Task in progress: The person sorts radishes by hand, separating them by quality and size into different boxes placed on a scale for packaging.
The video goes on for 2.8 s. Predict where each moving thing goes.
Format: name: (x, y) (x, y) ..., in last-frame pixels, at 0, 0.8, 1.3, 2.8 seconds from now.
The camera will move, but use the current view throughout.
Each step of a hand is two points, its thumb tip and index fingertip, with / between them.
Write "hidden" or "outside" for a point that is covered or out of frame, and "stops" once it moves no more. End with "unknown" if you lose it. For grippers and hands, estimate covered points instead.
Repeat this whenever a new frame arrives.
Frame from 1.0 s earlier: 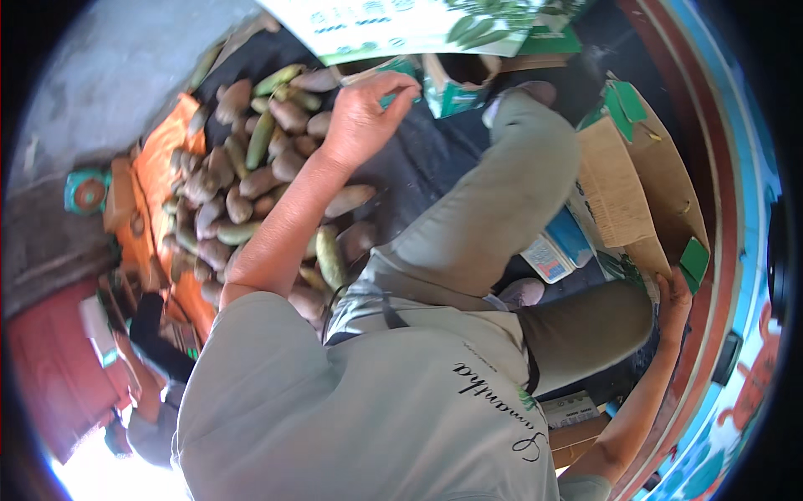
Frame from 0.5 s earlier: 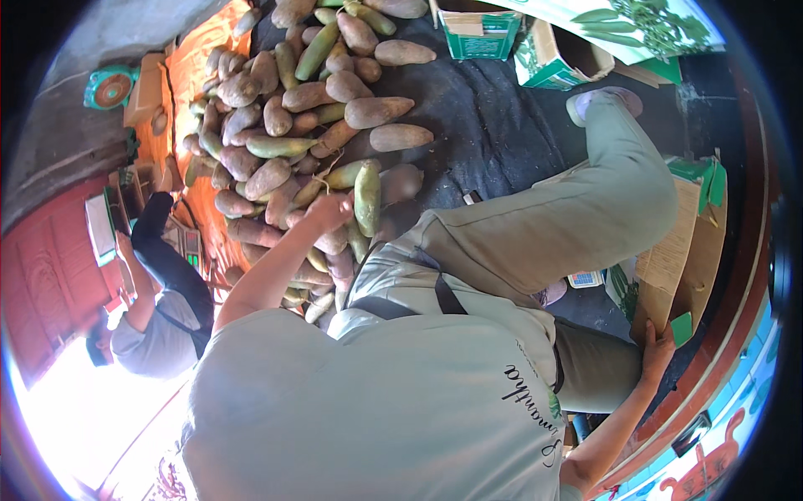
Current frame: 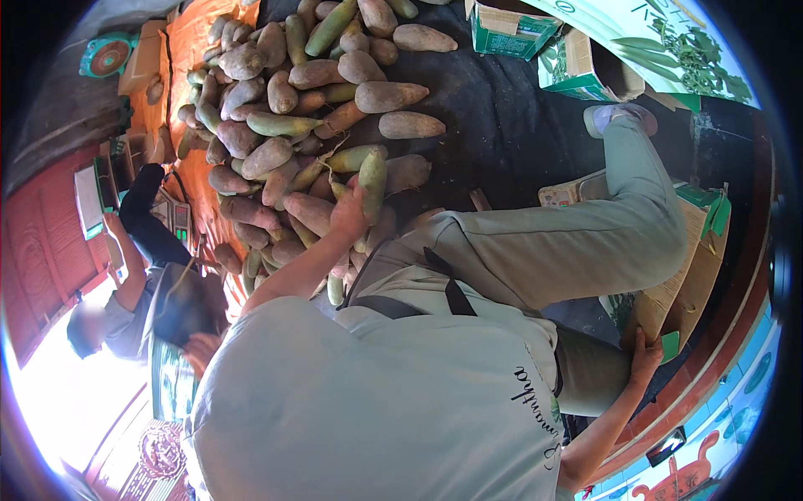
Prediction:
long green radish: (371, 187) (397, 163) (525, 56) hidden
left hand: (375, 223)/(368, 192) (406, 168)/(385, 137) (517, 70)/(482, 17) (646, 281)/(651, 266)
right hand: (643, 330)/(652, 324) (640, 322)/(652, 314) (636, 311)/(646, 304) (635, 308)/(644, 300)

